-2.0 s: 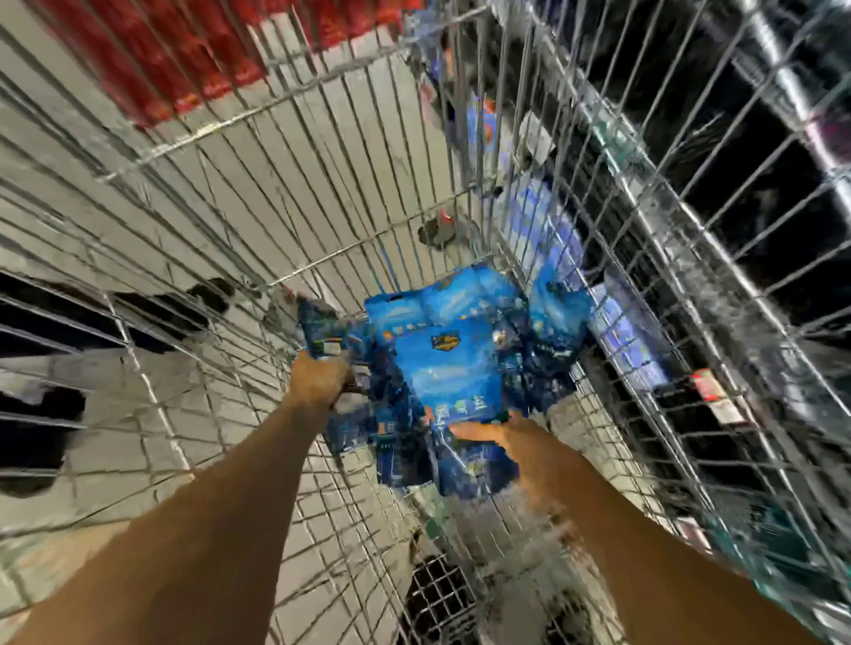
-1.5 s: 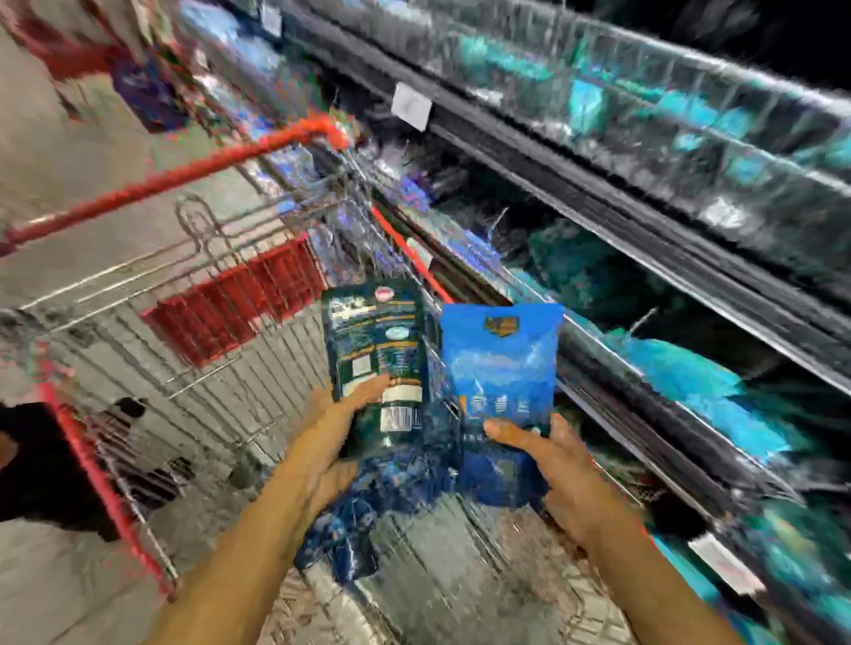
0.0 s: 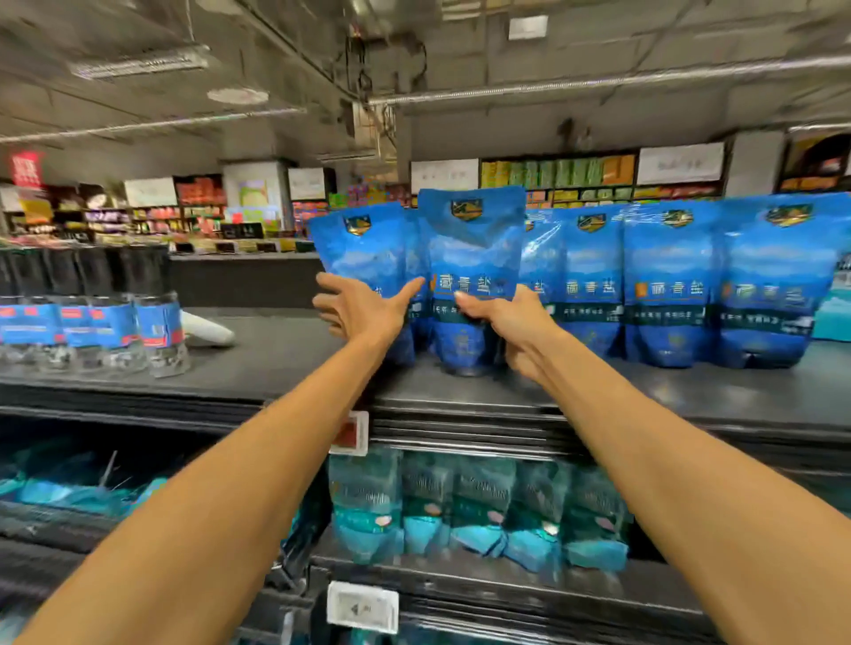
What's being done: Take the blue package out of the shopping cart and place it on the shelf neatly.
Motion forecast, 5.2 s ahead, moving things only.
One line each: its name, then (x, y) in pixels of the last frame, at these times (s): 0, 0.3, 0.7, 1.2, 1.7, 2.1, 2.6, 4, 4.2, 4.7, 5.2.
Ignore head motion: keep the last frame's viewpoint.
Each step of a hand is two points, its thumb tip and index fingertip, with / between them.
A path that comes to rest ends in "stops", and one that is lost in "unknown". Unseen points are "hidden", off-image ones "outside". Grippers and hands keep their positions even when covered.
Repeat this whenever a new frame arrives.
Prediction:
blue salt pouch: (366, 273) (382, 286) (376, 284) stops
left hand: (425, 281)/(334, 281) (408, 344)/(359, 322) (399, 352)/(376, 321) (400, 363)/(344, 326) (253, 394)/(247, 388) outside outside outside outside outside outside
right hand: (451, 306)/(459, 299) (446, 331)/(493, 322) (451, 327)/(493, 315) (451, 337)/(529, 296) (395, 415)/(395, 425) outside outside outside outside outside outside

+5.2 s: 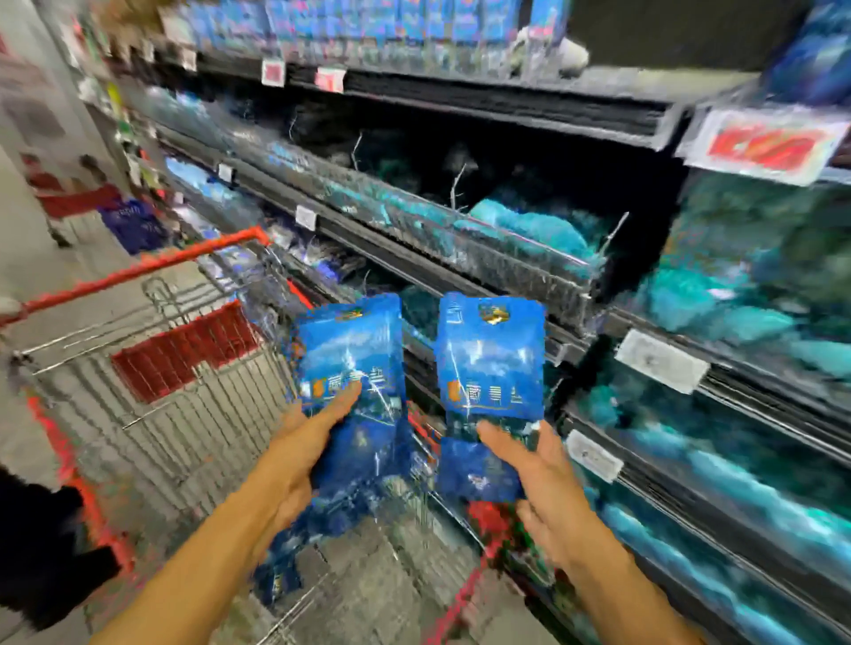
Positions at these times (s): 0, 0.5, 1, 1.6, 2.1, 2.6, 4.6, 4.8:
blue salt pouch: (352, 392) (744, 229) outside outside outside outside hidden hidden
blue salt pouch: (489, 396) outside hidden outside outside outside hidden hidden
left hand: (361, 389)/(364, 380) (744, 251)/(712, 230) outside outside outside outside (264, 486)/(270, 492) (266, 491)/(263, 506)
right hand: (477, 438)/(482, 403) outside unknown

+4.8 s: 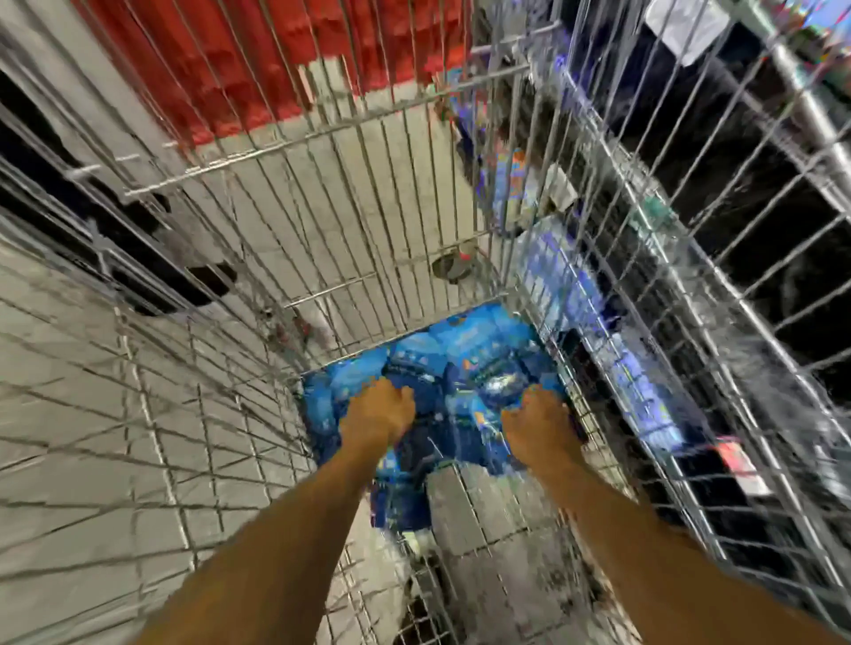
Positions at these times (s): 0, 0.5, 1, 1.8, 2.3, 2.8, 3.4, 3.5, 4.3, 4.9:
blue salt pouch: hidden (420, 371) (423, 398) hidden hidden hidden hidden hidden hidden hidden
blue salt pouch: hidden (479, 357) (492, 403) hidden hidden hidden hidden hidden hidden hidden
left hand: (406, 391)/(398, 413) (423, 385)/(395, 380) (438, 413)/(422, 412) unknown
right hand: (508, 412)/(524, 412) (461, 379)/(498, 372) (479, 428)/(497, 407) unknown

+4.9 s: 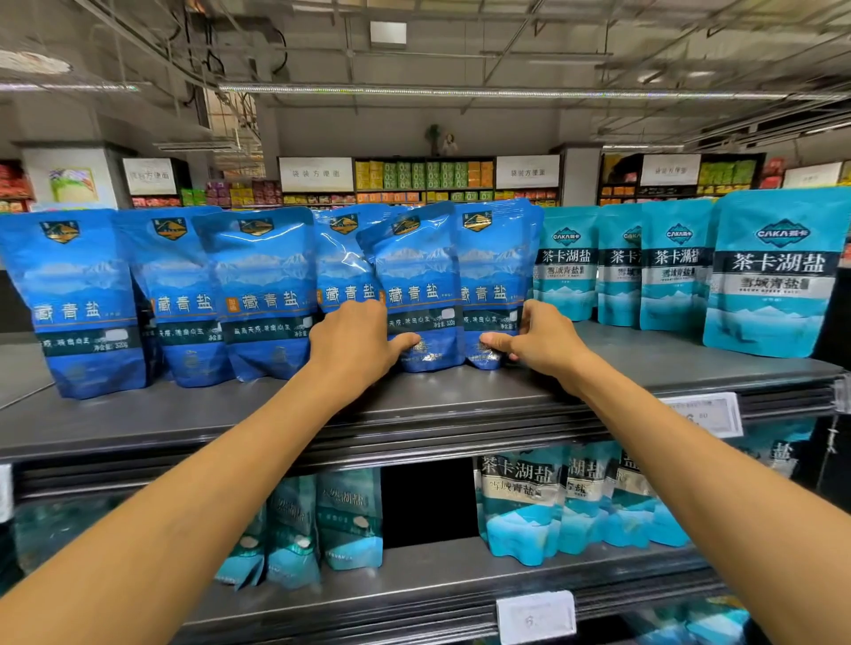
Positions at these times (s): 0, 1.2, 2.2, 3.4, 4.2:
left hand: (421, 330)/(373, 335) outside unknown
right hand: (478, 336)/(503, 324) outside outside outside outside

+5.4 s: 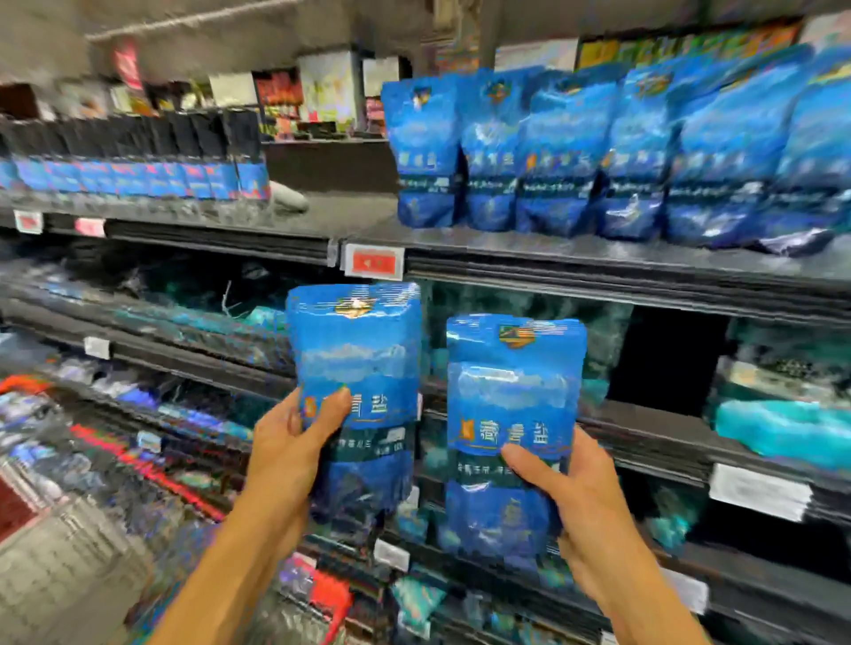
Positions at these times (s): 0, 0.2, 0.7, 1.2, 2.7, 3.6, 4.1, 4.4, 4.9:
blue salt pouch: (356, 399) (441, 323) (420, 144) (405, 157) stops
blue salt pouch: (511, 432) (610, 377) (581, 163) (485, 155) (474, 130) stops
left hand: (348, 402)/(354, 382) (427, 329)/(433, 315) (416, 152)/(424, 147) (407, 163)/(411, 164) (334, 205)/(327, 203) outside unknown
right hand: (504, 455)/(511, 413) (595, 405)/(598, 366) (565, 192)/(580, 173) (476, 184)/(493, 166) (463, 215)/(471, 219) (109, 556)/(118, 576) (156, 622)/(163, 633) outside outside/(209, 644)

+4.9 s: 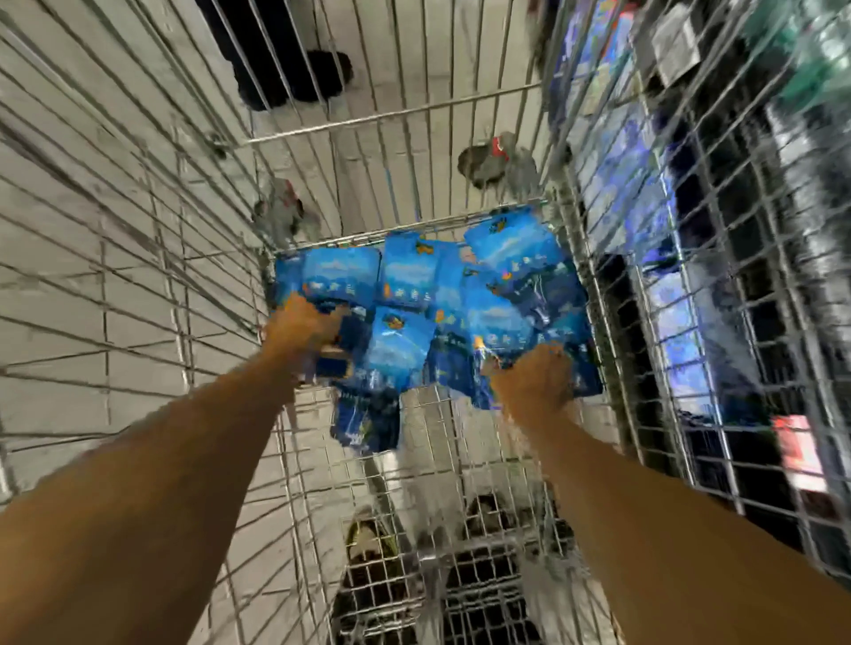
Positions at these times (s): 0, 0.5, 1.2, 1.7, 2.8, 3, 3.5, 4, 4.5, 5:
blue salt pouch: (338, 299) (339, 325) hidden hidden hidden hidden hidden hidden hidden hidden
left hand: (347, 316)/(321, 317) (351, 344)/(341, 342) unknown
right hand: (487, 359)/(538, 356) (467, 389)/(495, 379) unknown

